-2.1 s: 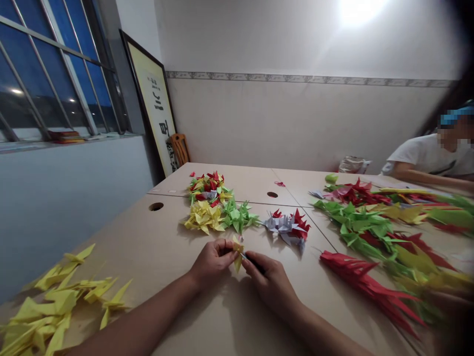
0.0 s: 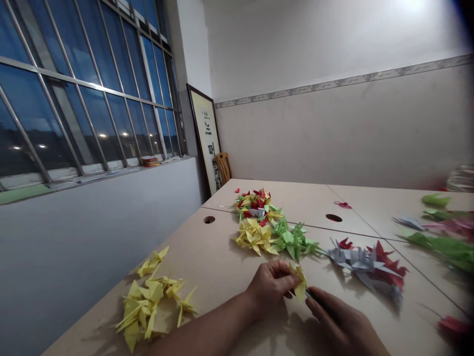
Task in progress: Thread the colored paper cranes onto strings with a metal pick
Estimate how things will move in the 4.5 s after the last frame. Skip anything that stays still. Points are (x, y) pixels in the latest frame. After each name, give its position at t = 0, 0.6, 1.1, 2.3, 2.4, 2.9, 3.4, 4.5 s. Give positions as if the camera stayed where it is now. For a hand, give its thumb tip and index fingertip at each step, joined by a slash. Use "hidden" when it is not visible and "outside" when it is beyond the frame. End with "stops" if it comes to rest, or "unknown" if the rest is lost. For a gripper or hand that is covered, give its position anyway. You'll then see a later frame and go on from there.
yellow paper crane: (299, 283) (298, 279) (299, 279) (295, 273) (280, 255) hidden hidden hidden
yellow paper crane: (159, 256) (159, 256) (159, 256) (159, 256) (159, 256) (157, 259) (155, 262) (294, 280)
left hand: (303, 278)/(298, 280) (302, 274)/(298, 280) (302, 274)/(298, 279) (292, 264)/(289, 268) (280, 249)/(278, 252) (214, 229)/(217, 220) (157, 260)/(162, 257) (298, 282)/(291, 271)

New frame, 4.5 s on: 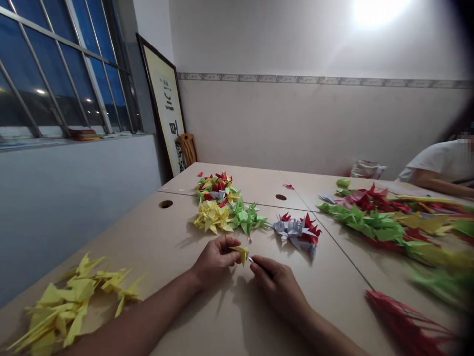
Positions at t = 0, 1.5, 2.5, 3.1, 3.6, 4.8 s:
yellow paper crane: (241, 253) (186, 201) hidden hidden hidden hidden
left hand: (244, 255)/(241, 246) (188, 204)/(188, 197) (97, 267)/(102, 267) (146, 223)/(146, 226) (236, 232)/(232, 235) (242, 253)/(248, 258)

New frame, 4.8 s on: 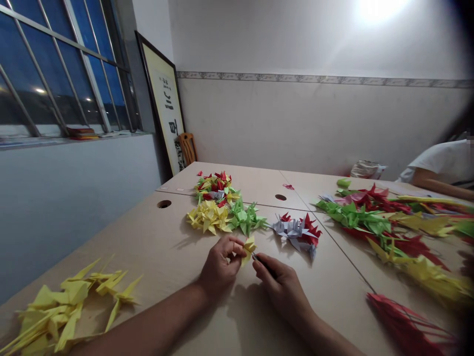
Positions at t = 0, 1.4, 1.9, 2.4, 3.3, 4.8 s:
yellow paper crane: hidden hidden (150, 224) (244, 247) (239, 245) hidden
left hand: (241, 254)/(247, 260) (76, 275)/(88, 271) (156, 222)/(157, 224) (244, 247)/(240, 244) (241, 247)/(236, 241) (114, 255)/(124, 245)
right hand: (256, 262)/(250, 261) (250, 275)/(248, 265) (251, 272)/(246, 267) (253, 266)/(245, 264) (256, 260)/(250, 267) (251, 273)/(247, 265)

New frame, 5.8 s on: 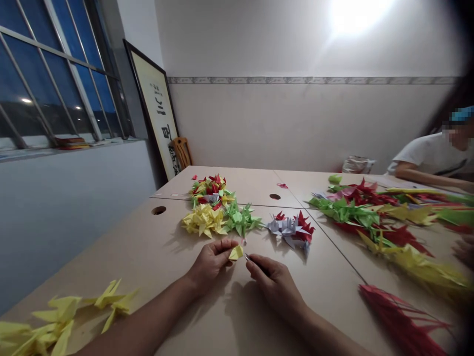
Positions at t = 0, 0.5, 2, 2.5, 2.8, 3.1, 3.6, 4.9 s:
yellow paper crane: (236, 253) (239, 257) (238, 252) (238, 253) (238, 253) (239, 253) (238, 253) (216, 214)
left hand: (238, 250)/(240, 246) (240, 253)/(241, 245) (242, 256)/(242, 254) (241, 254)/(243, 255) (243, 256)/(245, 258) (244, 258)/(244, 255) (242, 255)/(244, 255) (218, 218)/(218, 213)
right hand: (249, 263)/(245, 269) (248, 263)/(245, 271) (247, 266)/(239, 263) (247, 266)/(238, 261) (247, 266)/(238, 260) (247, 266)/(238, 264) (246, 267)/(240, 262) (247, 260)/(242, 258)

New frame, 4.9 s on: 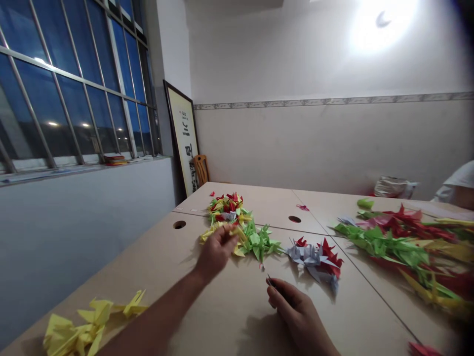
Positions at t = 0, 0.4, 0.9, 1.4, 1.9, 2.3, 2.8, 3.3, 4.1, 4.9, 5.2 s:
metal pick with dark handle: (273, 286) (274, 286) (275, 292) (274, 294) (276, 292) (271, 293) (274, 293) (273, 297) (274, 293) (275, 299) (274, 295)
yellow paper crane: hidden hidden hidden (184, 300) (253, 278) (258, 284) (255, 275) (256, 277) (222, 225) hidden hidden
yellow paper crane: hidden hidden hidden hidden (137, 301) (137, 301) (137, 301) (137, 301) hidden (146, 298) (250, 281)
right hand: (268, 286)/(262, 282) (268, 287)/(262, 286) (268, 295)/(264, 287) (268, 295)/(261, 289) (271, 290)/(266, 297) (265, 294)/(260, 299) (269, 294)/(265, 299) (268, 295)/(263, 301) (269, 293)/(264, 295) (267, 300)/(262, 293) (269, 295)/(263, 291)

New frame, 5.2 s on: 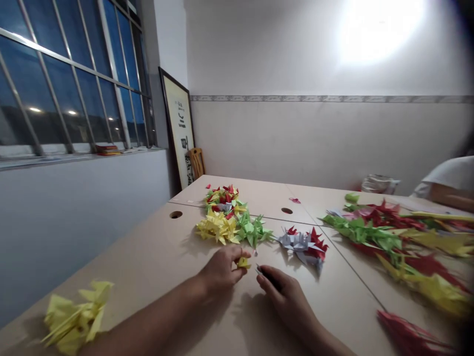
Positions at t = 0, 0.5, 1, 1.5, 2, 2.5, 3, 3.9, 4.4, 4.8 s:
yellow paper crane: (244, 263) (249, 258) (252, 267) (246, 253) (248, 258) (221, 206) hidden hidden hidden hidden
yellow paper crane: hidden hidden hidden hidden hidden hidden hidden hidden (160, 254) (250, 257)
left hand: (242, 270)/(251, 260) (246, 265)/(256, 250) (249, 273)/(259, 252) (247, 254)/(242, 249) (248, 254)/(242, 245) (224, 211)/(218, 198) (217, 214)/(220, 216) (86, 287)/(110, 272) (164, 254)/(174, 246) (256, 254)/(256, 249)
right hand: (261, 275)/(255, 272) (262, 270)/(259, 279) (260, 274)/(256, 285) (260, 275)/(257, 281) (259, 274)/(253, 281) (258, 275)/(253, 278) (257, 276)/(252, 277) (255, 288)/(253, 277) (258, 282)/(252, 278) (266, 266)/(260, 271)

